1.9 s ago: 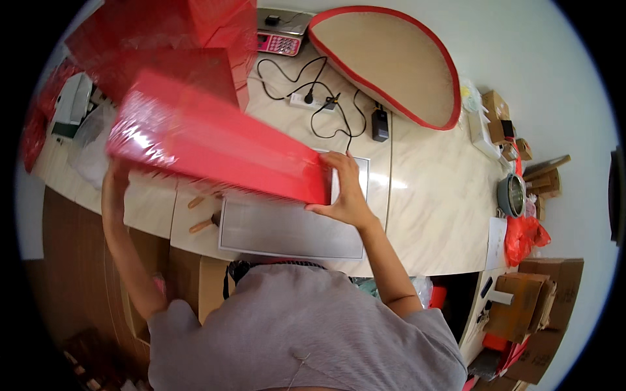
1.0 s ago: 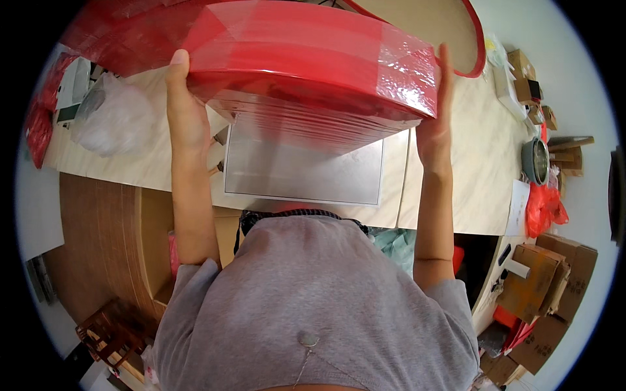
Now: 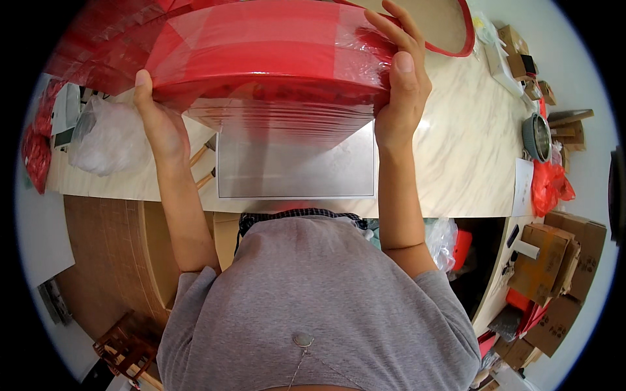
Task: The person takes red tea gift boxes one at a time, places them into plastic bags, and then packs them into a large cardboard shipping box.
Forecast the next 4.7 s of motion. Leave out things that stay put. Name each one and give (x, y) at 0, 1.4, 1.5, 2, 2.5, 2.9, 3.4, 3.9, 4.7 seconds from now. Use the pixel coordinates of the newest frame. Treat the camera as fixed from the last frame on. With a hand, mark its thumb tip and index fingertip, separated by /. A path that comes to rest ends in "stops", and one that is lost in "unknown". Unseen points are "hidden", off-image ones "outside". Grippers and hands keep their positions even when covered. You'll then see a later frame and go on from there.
red plastic-wrapped tea gift box: (274, 66) (267, 90) (250, 105) (227, 100) (286, 109) (290, 107) (340, 108) (295, 102) (308, 98)
left hand: (136, 72)/(158, 54) (226, 131)/(234, 113) (233, 149)/(235, 133) (187, 160)/(204, 144) (177, 151)/(197, 135) (165, 131)/(176, 97) (227, 116)/(222, 79) (175, 131)/(168, 98) (163, 115)/(184, 77)
right hand: (412, 59)/(373, 13) outside (234, 70)/outside (215, 98)/outside (409, 148)/(425, 72) (405, 154)/(427, 79) (495, 141)/(472, 104) (435, 112)/(419, 77) (425, 122)/(428, 89)

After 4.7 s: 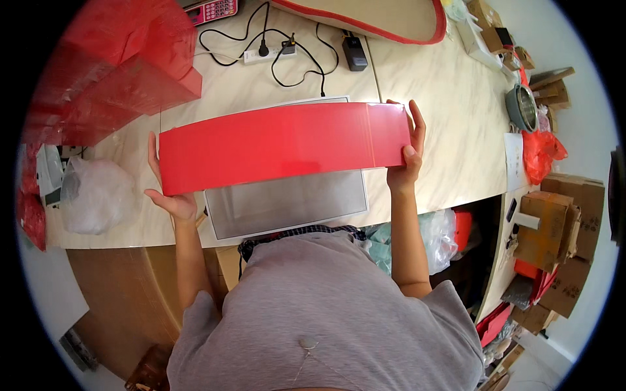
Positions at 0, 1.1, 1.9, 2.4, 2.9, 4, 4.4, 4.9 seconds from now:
red plastic-wrapped tea gift box: (284, 145) (184, 140) (262, 124) (252, 141) (259, 130) (251, 133) stops
left hand: (143, 188)/(153, 135) (88, 193)/(99, 169) (130, 176)/(126, 119) (127, 167)/(140, 124) (118, 162)/(132, 130) (118, 173)/(139, 140) (119, 173)/(131, 138) (127, 196)/(146, 150)
right hand: (410, 146)/(409, 101) (312, 189)/(318, 127) (330, 192)/(330, 175) (403, 163)/(405, 66) (340, 206)/(389, 76) (347, 226)/(398, 89) (339, 217)/(408, 92) (332, 199)/(363, 121)

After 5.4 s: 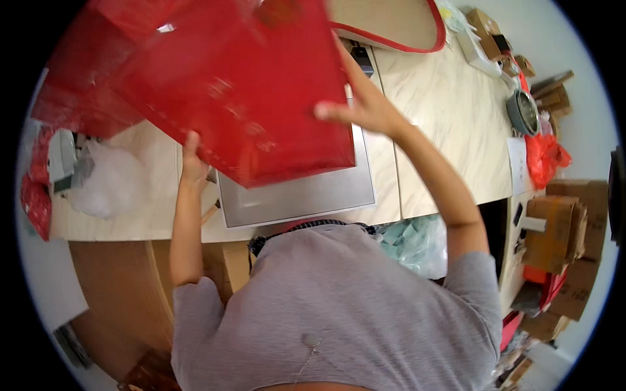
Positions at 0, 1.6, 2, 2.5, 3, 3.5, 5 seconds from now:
red plastic-wrapped tea gift box: (240, 88) (236, 134) (288, 169) (332, 206) (389, 189) (384, 169) (424, 166)
left hand: (189, 130)/(202, 113) (210, 192)/(216, 90) (299, 207)/(354, 169) (371, 297)/(414, 270) (327, 142)/(325, 85) (305, 106)/(299, 57) (451, 270)/(503, 232)
right hand: (315, 106)/(324, 44) (350, 169)/(329, 160) (340, 229)/(365, 170) (357, 240)/(386, 202) (369, 244)/(367, 232) (358, 228)/(360, 216) (418, 132)/(410, 126)

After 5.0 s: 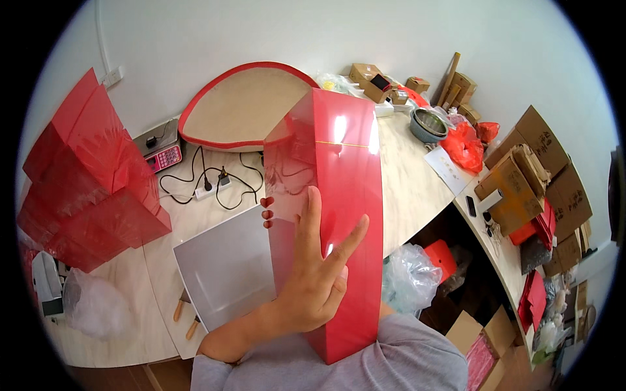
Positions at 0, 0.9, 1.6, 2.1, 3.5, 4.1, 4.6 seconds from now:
red plastic-wrapped tea gift box: (328, 220) (335, 258) (353, 195) (370, 208) (179, 300) (224, 351) (221, 336)
left hand: (345, 266)/(360, 218) (316, 286)/(332, 290) (296, 177)/(300, 147) (349, 204)/(320, 156) (159, 366)/(177, 337) (214, 388)/(215, 375) (207, 374)/(210, 363)
right hand: (325, 199)/(321, 198) (356, 268)/(353, 218) (386, 152)/(372, 150) (348, 176)/(336, 173) (190, 329)/(149, 301) (186, 348)/(161, 323) (185, 301)/(173, 276)

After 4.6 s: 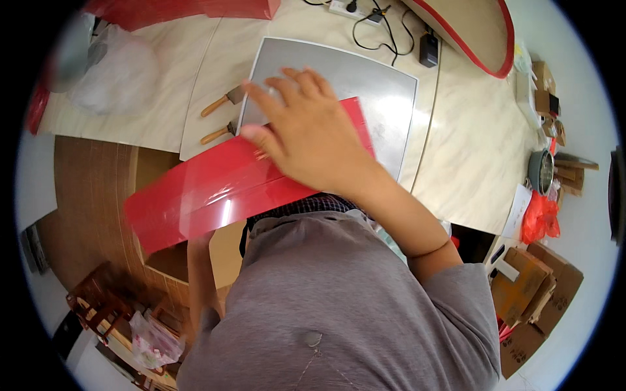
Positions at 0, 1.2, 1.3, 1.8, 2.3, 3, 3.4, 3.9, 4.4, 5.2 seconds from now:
red plastic-wrapped tea gift box: (249, 178) (272, 86) (341, 104) (383, 220) (370, 213) (354, 221) (351, 186) (339, 122) (311, 110) (421, 231)
left hand: (195, 198)/(207, 185) (135, 143)/(165, 83) (162, 166)/(211, 65) (360, 276)/(452, 268) (352, 250)/(412, 260) (370, 122)/(377, 114) (370, 87)/(375, 83) (333, 2)/(339, 20) (237, 90)/(259, 81) (380, 351)/(441, 284)
right hand: (249, 132)/(255, 83) (354, 292)/(494, 131) (419, 287)/(490, 174) (355, 262)/(375, 232) (351, 309)/(383, 303) (356, 303)/(408, 271) (348, 271)/(395, 239) (341, 181)/(391, 133) (374, 120)/(419, 53) (434, 170)/(417, 150)

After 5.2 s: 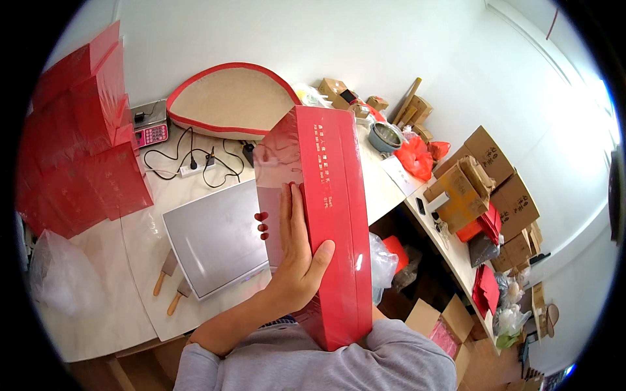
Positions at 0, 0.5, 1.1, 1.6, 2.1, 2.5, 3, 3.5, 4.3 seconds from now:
red plastic-wrapped tea gift box: (318, 225) (246, 223) (185, 284) (192, 325) (198, 325) (192, 296) (168, 265) (198, 259) (242, 227)
left hand: (330, 245)/(294, 191) (205, 225)/(173, 188) (224, 355)/(188, 345) outside (243, 386)/(227, 382) (234, 361)/(222, 356) (167, 335)/(146, 330) (169, 338)/(177, 318) (179, 281)/(194, 276)
right hand: (306, 206)/(290, 209) (255, 189)/(238, 198) (191, 289)/(152, 289) (181, 324)/(143, 320) (148, 231)/(161, 235) (154, 198)/(163, 203) (171, 150)/(159, 172) (173, 165)/(163, 174) (251, 148)/(239, 164)

